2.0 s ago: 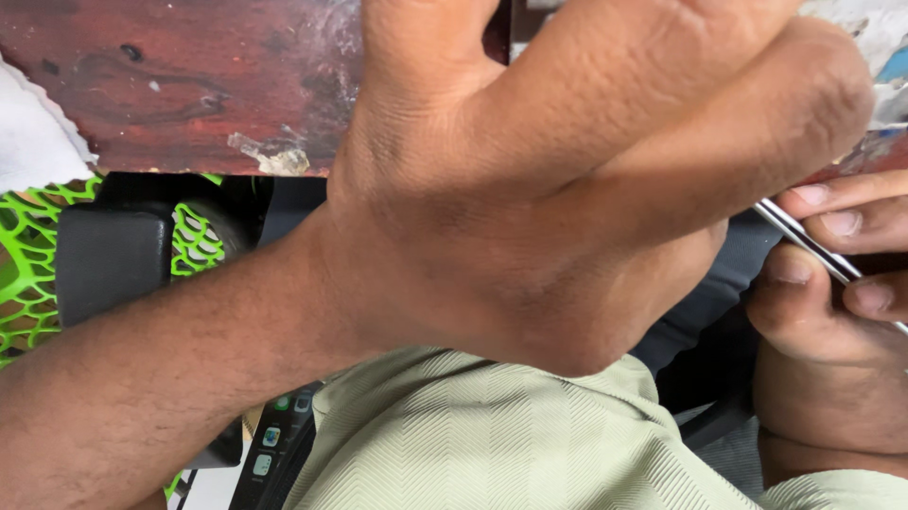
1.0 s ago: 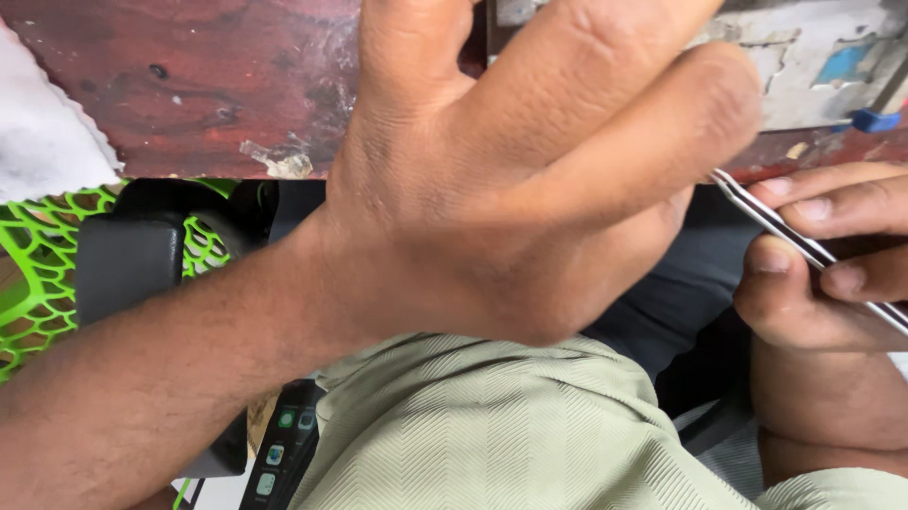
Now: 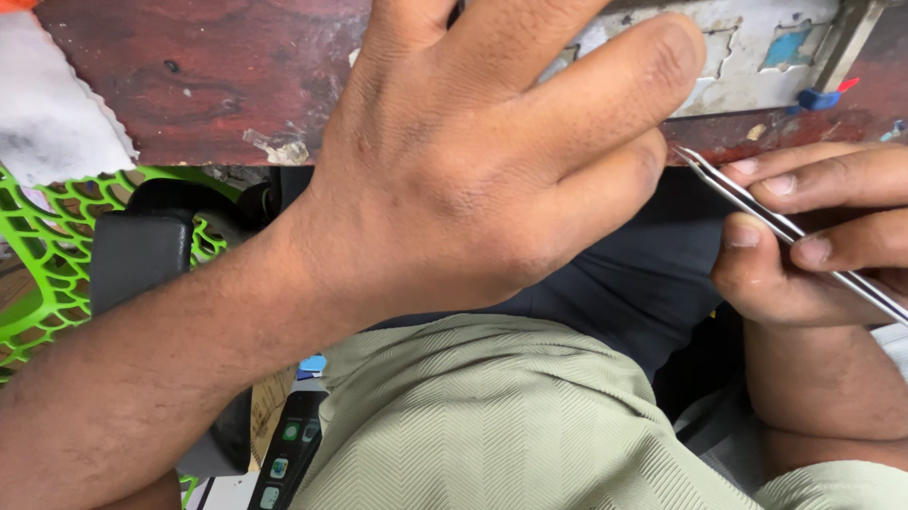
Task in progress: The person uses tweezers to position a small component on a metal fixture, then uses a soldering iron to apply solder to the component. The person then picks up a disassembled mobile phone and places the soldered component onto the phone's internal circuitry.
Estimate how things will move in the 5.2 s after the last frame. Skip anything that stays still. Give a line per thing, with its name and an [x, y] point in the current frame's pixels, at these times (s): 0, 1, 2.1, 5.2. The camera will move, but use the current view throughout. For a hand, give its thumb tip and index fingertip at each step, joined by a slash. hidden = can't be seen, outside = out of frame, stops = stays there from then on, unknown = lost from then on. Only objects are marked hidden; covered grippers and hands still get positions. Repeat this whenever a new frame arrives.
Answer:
metal tweezers: [796, 235] [792, 244] [883, 236] hidden
small orange flex component: hidden hidden [675, 99] outside
left hand: [556, 158]/[584, 130] [537, 203]/[537, 178] [566, 164]/[580, 143] [651, 2]/outside
right hand: [732, 211]/[818, 231] [734, 222]/[823, 240] [811, 206]/outside unknown

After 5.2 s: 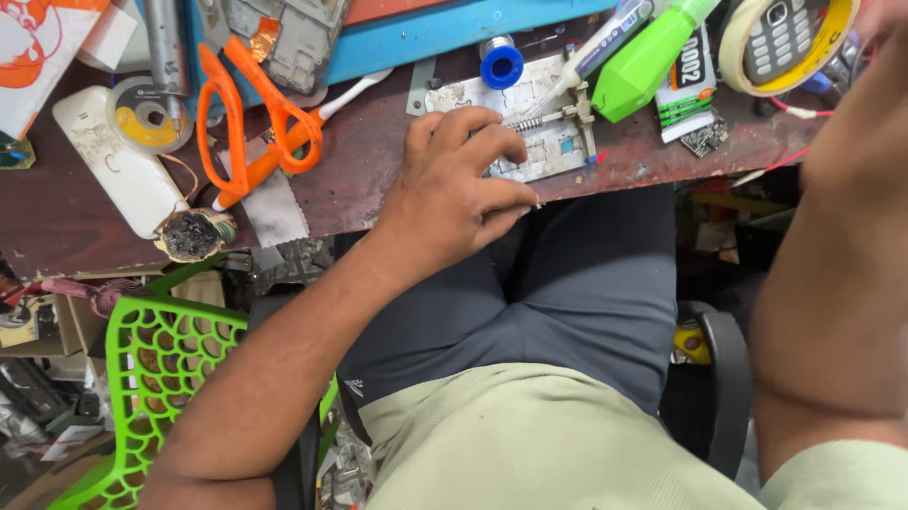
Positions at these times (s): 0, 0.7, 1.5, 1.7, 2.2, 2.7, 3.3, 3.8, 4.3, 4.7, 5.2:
gray soldering iron: hidden [712, 246] [691, 223] [649, 214] [618, 224] [615, 240] [616, 236] [615, 237] [617, 244] [669, 235] [678, 278]
small orange flex component: [539, 205] [534, 224] [534, 231] [535, 231] [539, 232] [538, 234] [538, 234] [536, 230] [537, 237] stops
left hand: [518, 217]/[521, 207] [517, 232]/[516, 223] [518, 242]/[518, 235] [517, 240]/[518, 233] [514, 242]/[518, 233] [510, 241]/[519, 236] [510, 244]/[517, 239] [511, 243]/[515, 234] [506, 246]/[513, 235] [506, 245]/[515, 233] [506, 248]/[506, 243]

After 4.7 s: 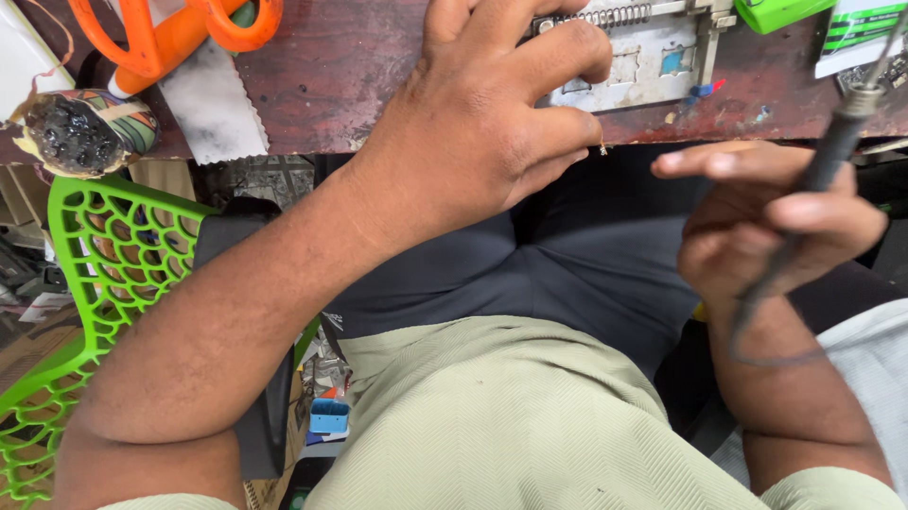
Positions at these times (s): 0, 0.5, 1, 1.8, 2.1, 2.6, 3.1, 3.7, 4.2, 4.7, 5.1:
gray soldering iron: [823, 170] [776, 228] [763, 224] [718, 207] stops
small orange flex component: [603, 147] [600, 153] [597, 157] [594, 163] [594, 166] stops
left hand: [554, 153]/[573, 138] [555, 158]/[557, 150] [553, 166]/[561, 152] [549, 173]/[560, 154] [545, 178]/[549, 158] [535, 169]/[539, 158] [530, 178]/[528, 161] [532, 176]/[523, 163] [532, 173]/[527, 162] stops
right hand: [740, 219]/[785, 188] [763, 233]/[769, 202] [724, 216]/[745, 197] [668, 188]/[690, 190] [666, 191]/[685, 190] [667, 197]/[686, 193] stops

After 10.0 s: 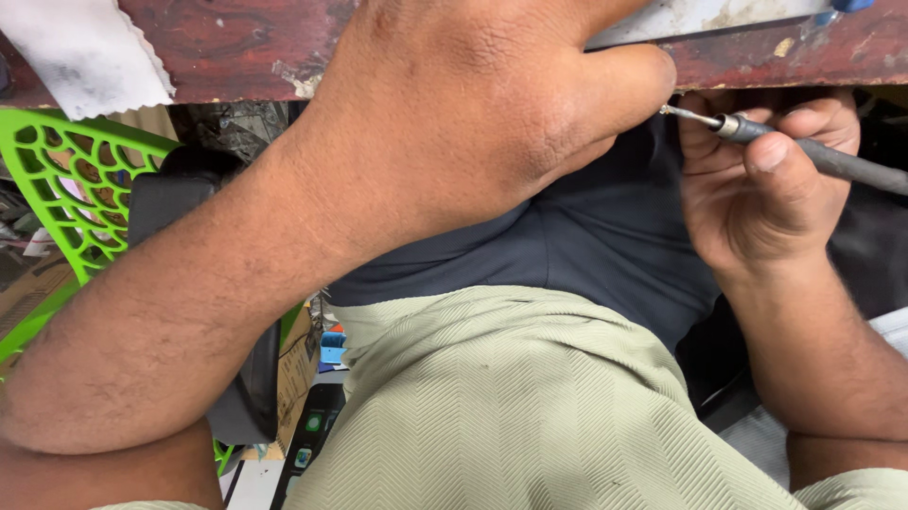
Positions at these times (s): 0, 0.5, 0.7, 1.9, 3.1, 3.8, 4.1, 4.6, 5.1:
gray soldering iron: [816, 156] [854, 199] [851, 211] [789, 244] [782, 261] [793, 278] [793, 279] [790, 277] [786, 279]
left hand: [579, 94]/[578, 96] [579, 106]/[583, 85] [565, 105]/[595, 73] [562, 118]/[585, 89] [527, 111]/[540, 96] [570, 126]/[578, 117] [574, 123]/[581, 119] [570, 118]/[570, 119] [577, 128]/[572, 128]
right hand: [762, 145]/[790, 137] [806, 175]/[842, 157] [808, 185]/[850, 165] [717, 213]/[770, 203] [704, 245]/[757, 236] [737, 263]/[786, 255] [736, 263]/[787, 252] [728, 261]/[784, 247] [728, 256]/[774, 250]

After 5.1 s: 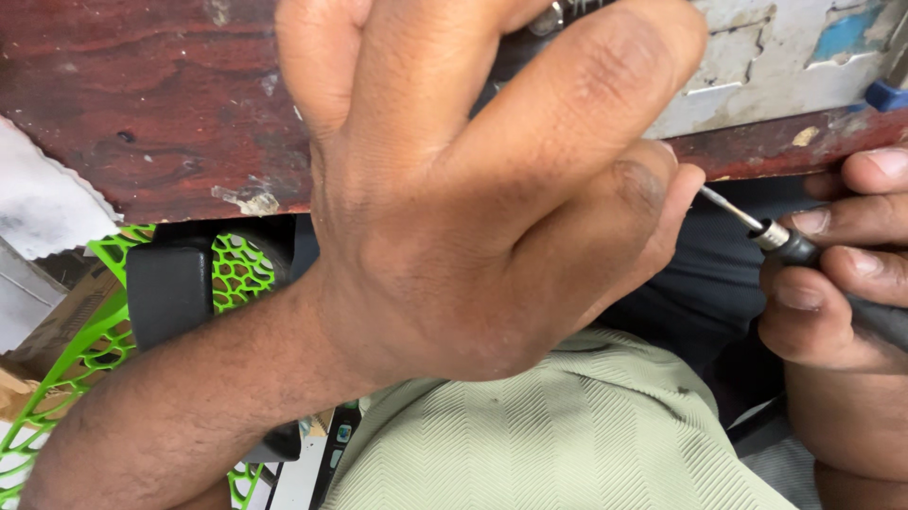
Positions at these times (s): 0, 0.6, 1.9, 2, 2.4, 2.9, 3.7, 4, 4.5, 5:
left hand: [578, 190]/[572, 191] [573, 183]/[574, 178] [575, 189]/[590, 171] [578, 189]/[593, 172] [578, 187]/[600, 169] [578, 188]/[603, 164] [579, 181]/[619, 152] [580, 181]/[621, 146] [579, 178]/[629, 135] [572, 170]/[630, 124]
right hand: [784, 263]/[842, 261] [768, 263]/[830, 268] [776, 265]/[842, 260] [779, 267]/[841, 264] [782, 265]/[852, 255] [779, 266]/[849, 258] [794, 268]/[846, 262] [784, 262]/[850, 255] [779, 267]/[839, 259] [802, 277]/[855, 268]

